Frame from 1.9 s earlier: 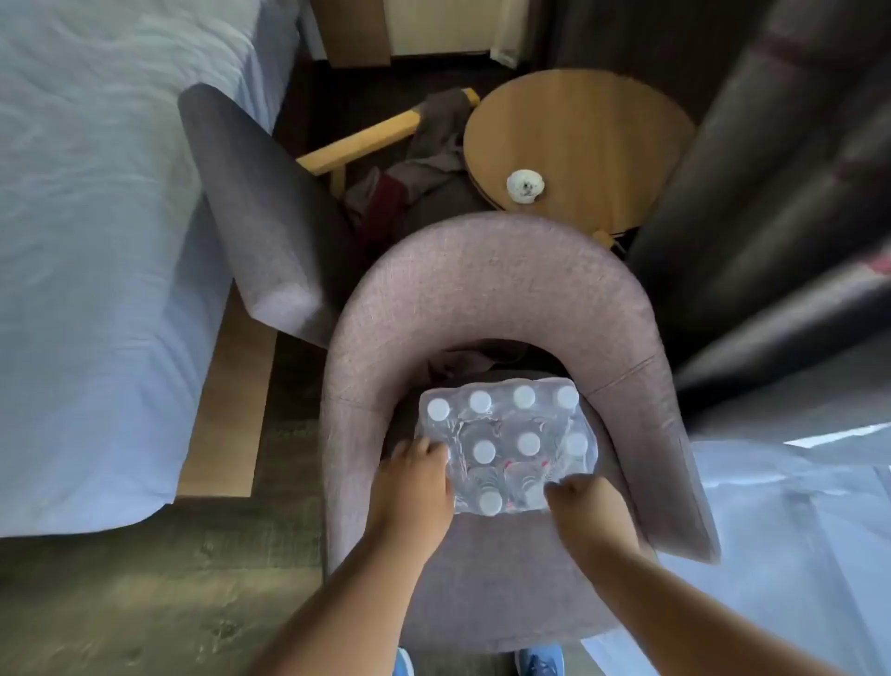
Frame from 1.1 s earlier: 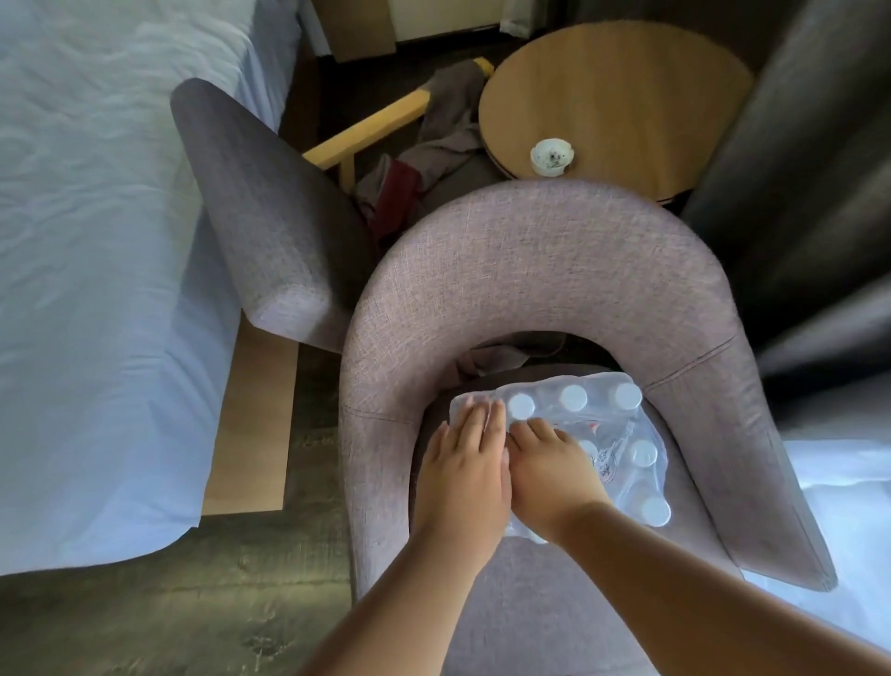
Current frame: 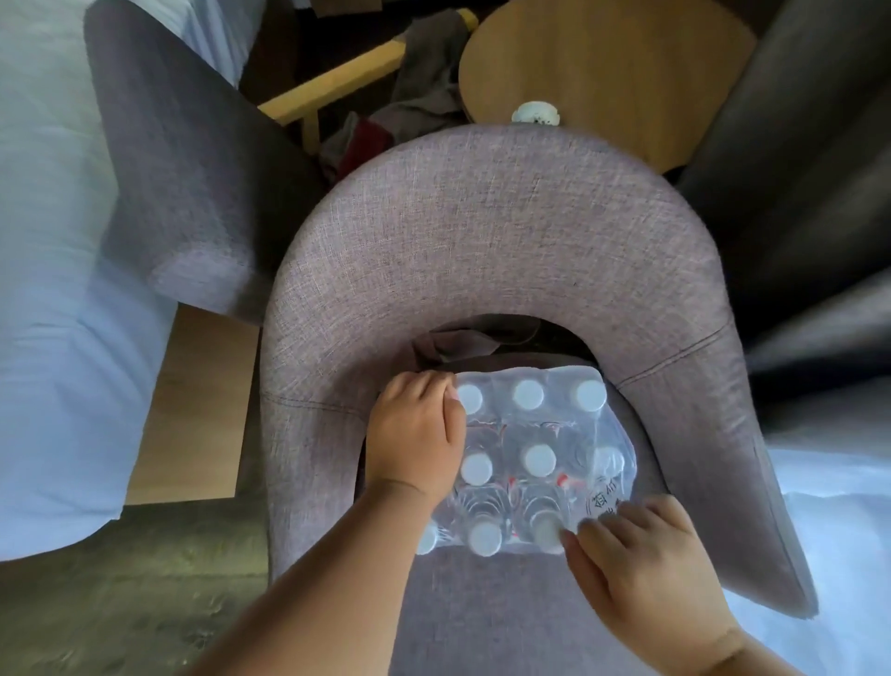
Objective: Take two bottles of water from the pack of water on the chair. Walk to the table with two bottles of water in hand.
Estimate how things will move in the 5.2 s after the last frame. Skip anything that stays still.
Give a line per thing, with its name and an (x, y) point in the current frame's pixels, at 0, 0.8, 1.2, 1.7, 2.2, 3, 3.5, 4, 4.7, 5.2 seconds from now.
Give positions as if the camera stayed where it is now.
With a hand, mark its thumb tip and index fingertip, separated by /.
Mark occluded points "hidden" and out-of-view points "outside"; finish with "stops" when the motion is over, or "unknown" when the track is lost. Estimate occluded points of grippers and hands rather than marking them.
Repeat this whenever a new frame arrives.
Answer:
clear water bottle with red and white label: (477, 471) (482, 491) (485, 504) (506, 408) (477, 432) (451, 389) (467, 403) (462, 415) (475, 421) (463, 426)
clear water bottle with red and white label: (537, 464) (537, 464) (537, 464) (537, 464) hidden hidden (562, 482) (580, 485) (540, 427) (537, 423)
plastic-wrapped pack of water bottles: (526, 460) (519, 469) (515, 465) (512, 469) (500, 492) stops
left hand: (440, 388)/(445, 391) (443, 390)/(444, 389) (439, 394)/(449, 393) (443, 391)/(444, 398) (469, 498)/(479, 372) (496, 460)/(481, 413) (514, 474)/(492, 419) (511, 480)/(488, 427) (518, 488)/(493, 434) (521, 477)/(496, 429)
right hand: (572, 518)/(605, 557) (467, 489)/(486, 470) (479, 508)/(499, 503) (532, 316)/(554, 354) (485, 296)/(533, 335) (522, 470)/(522, 435) (552, 496)/(555, 454) (544, 342)/(577, 370) (560, 384)/(593, 380) (509, 463)/(506, 452)

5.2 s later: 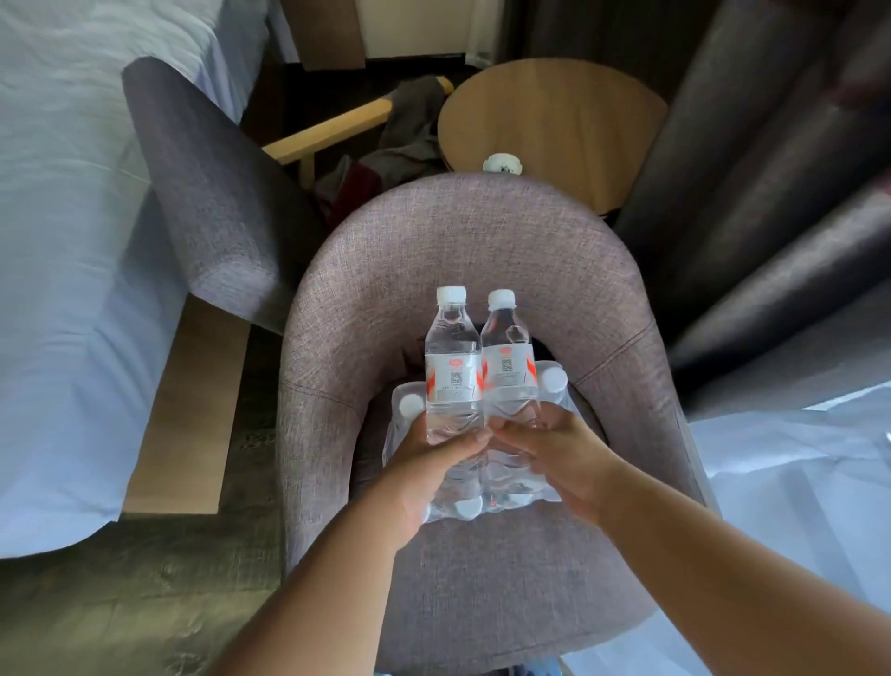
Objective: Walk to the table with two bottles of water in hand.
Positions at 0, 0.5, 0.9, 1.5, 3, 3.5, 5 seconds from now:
clear water bottle with red and white label: (454, 394) (380, 217) hidden hidden hidden hidden hidden
left hand: (499, 428)/(479, 399) (524, 343)/(513, 274) unknown
right hand: (489, 424)/(486, 421) (518, 341)/(492, 312) unknown

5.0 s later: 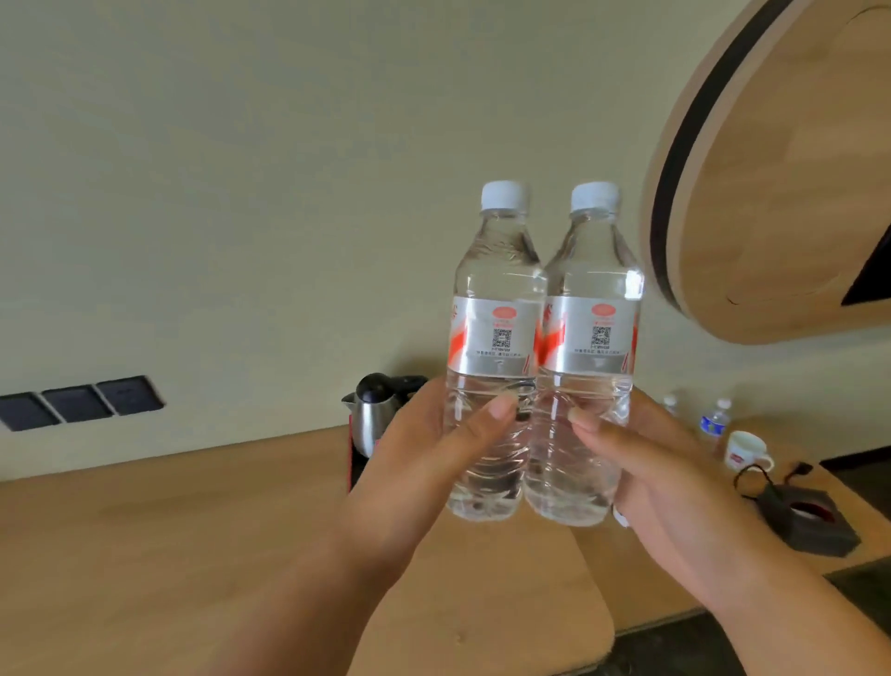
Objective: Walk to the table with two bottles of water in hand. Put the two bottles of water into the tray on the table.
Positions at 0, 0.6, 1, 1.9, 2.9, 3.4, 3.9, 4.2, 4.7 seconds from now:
clear water bottle with red and white label: (494, 351) (450, 320) (426, 397) (451, 498) (447, 472) (449, 487) (454, 482) (461, 459) (475, 384)
clear water bottle with red and white label: (585, 355) (518, 296) (475, 385) (493, 493) (478, 465) (481, 476) (484, 472) (493, 449) (500, 375)
left hand: (521, 407)/(535, 377) (480, 373)/(472, 333) (449, 432)/(447, 399) (461, 521)/(455, 489) (454, 471)/(440, 450) (454, 457)/(447, 454) (457, 457)/(450, 451) (466, 426)/(458, 420) (477, 356)/(470, 357)
right hand: (500, 484)/(466, 430) (519, 362)/(502, 318) (473, 427)/(460, 379) (491, 523)/(477, 493) (469, 468)/(482, 423) (485, 457)/(486, 451) (479, 453)/(487, 447) (484, 424)/(493, 420) (497, 355)/(503, 352)

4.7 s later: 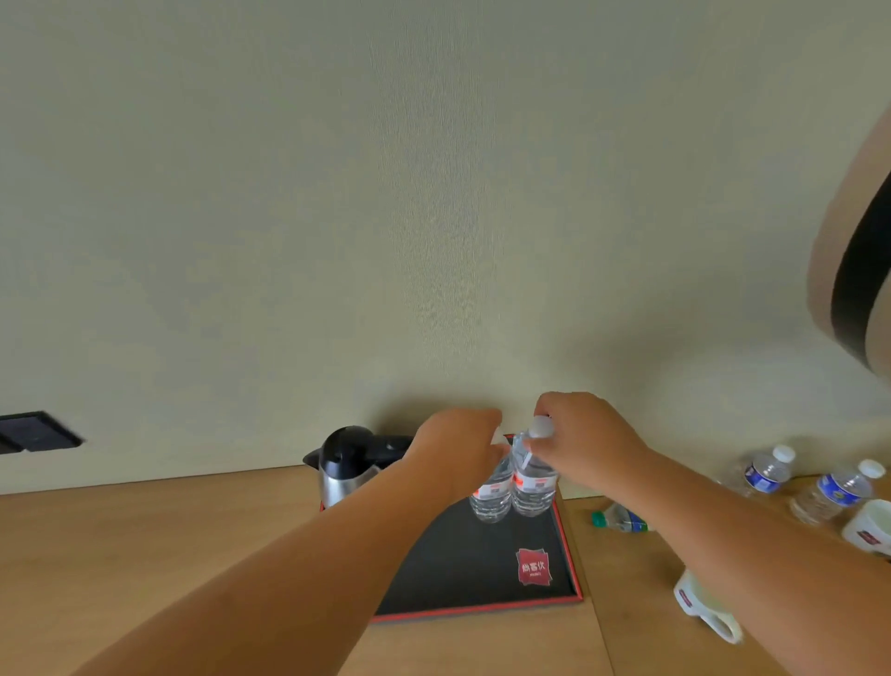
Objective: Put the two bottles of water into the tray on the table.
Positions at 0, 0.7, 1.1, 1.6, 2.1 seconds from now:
clear water bottle with red and white label: (491, 481) (486, 428) (484, 428) (478, 434) (482, 435)
clear water bottle with red and white label: (535, 473) (519, 422) (518, 424) stops
left hand: (499, 435)/(489, 428) (490, 396)/(482, 385) (478, 402)/(492, 387) (484, 402)/(463, 392) (485, 414)/(481, 395)
right hand: (532, 436)/(543, 431) (515, 391)/(524, 388) (506, 392)/(519, 379) (533, 401)/(523, 403) (533, 406)/(526, 404)

